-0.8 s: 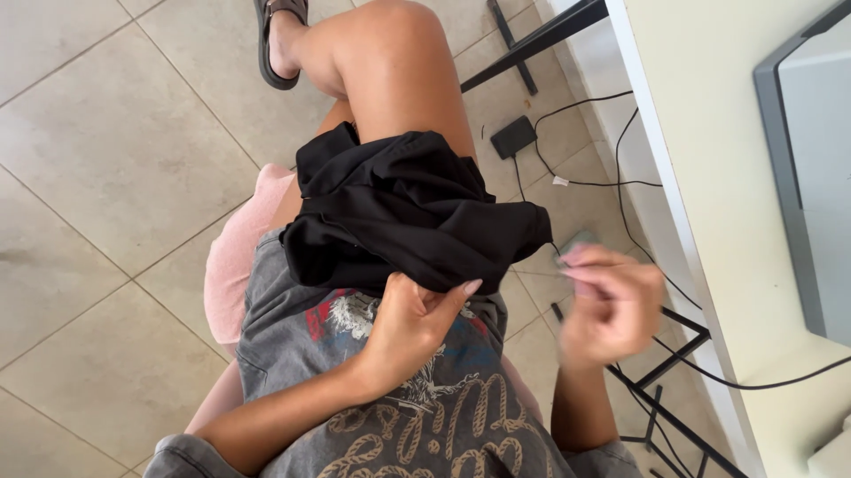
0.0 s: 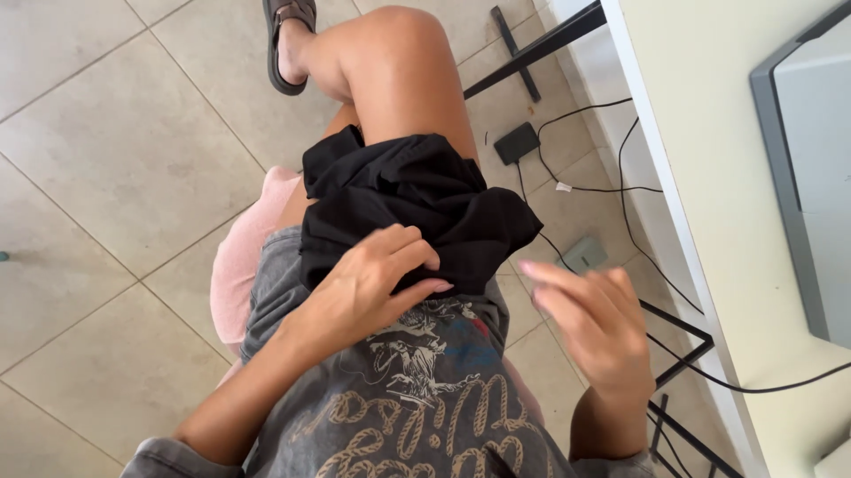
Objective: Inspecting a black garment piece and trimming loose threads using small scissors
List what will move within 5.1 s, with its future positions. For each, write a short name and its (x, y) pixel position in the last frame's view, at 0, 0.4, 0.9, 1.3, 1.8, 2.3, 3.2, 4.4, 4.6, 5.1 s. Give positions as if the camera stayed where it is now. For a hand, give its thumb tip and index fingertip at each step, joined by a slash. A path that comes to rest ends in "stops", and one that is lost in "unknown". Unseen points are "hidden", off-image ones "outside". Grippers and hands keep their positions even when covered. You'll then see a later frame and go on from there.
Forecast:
left hand: (447, 284)/(430, 275) (455, 298)/(483, 288) (464, 281)/(470, 282) (471, 282)/(477, 291) (447, 276)/(457, 265) (403, 305)/(390, 310) (316, 277)/(305, 276) (413, 251)/(421, 264) (416, 262)/(421, 270) (415, 275)/(415, 291)
right hand: (541, 290)/(539, 291) (504, 292)/(502, 296) (540, 285)/(520, 297) (535, 261)/(528, 266) (560, 262)/(557, 230) (546, 269)/(529, 278) (627, 236)/(613, 250) (480, 274)/(493, 262) (423, 255)/(427, 245) (439, 274)/(446, 277)

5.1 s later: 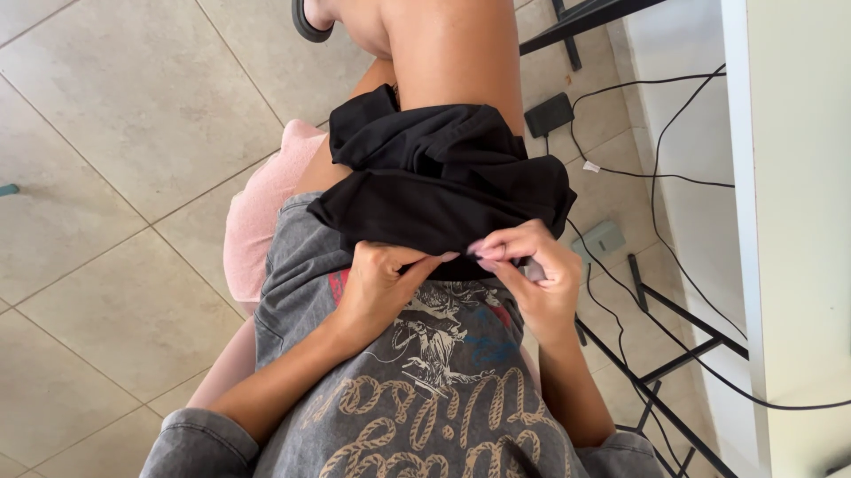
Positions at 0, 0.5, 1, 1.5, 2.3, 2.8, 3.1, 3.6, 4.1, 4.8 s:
black garment piece: (443, 194) (446, 195) (448, 194) (447, 195) (447, 197) (444, 192) (446, 202) (466, 240) (446, 219) (444, 224)
left hand: (441, 255)/(439, 272) (432, 250)/(429, 243) (440, 261)/(435, 245) (449, 265)/(431, 249) (436, 246)/(427, 220) (450, 283)/(452, 248) (510, 272)/(513, 224) (567, 267)/(557, 237) (517, 270)/(511, 261) (515, 248)/(514, 243)
right hand: (472, 260)/(478, 264) (456, 281)/(465, 266) (455, 274)/(442, 275) (450, 283)/(454, 274) (470, 301)/(461, 302) (478, 263)/(463, 256) (577, 258)/(538, 235) (633, 224)/(649, 192) (597, 210)/(572, 203) (667, 209)/(649, 203)

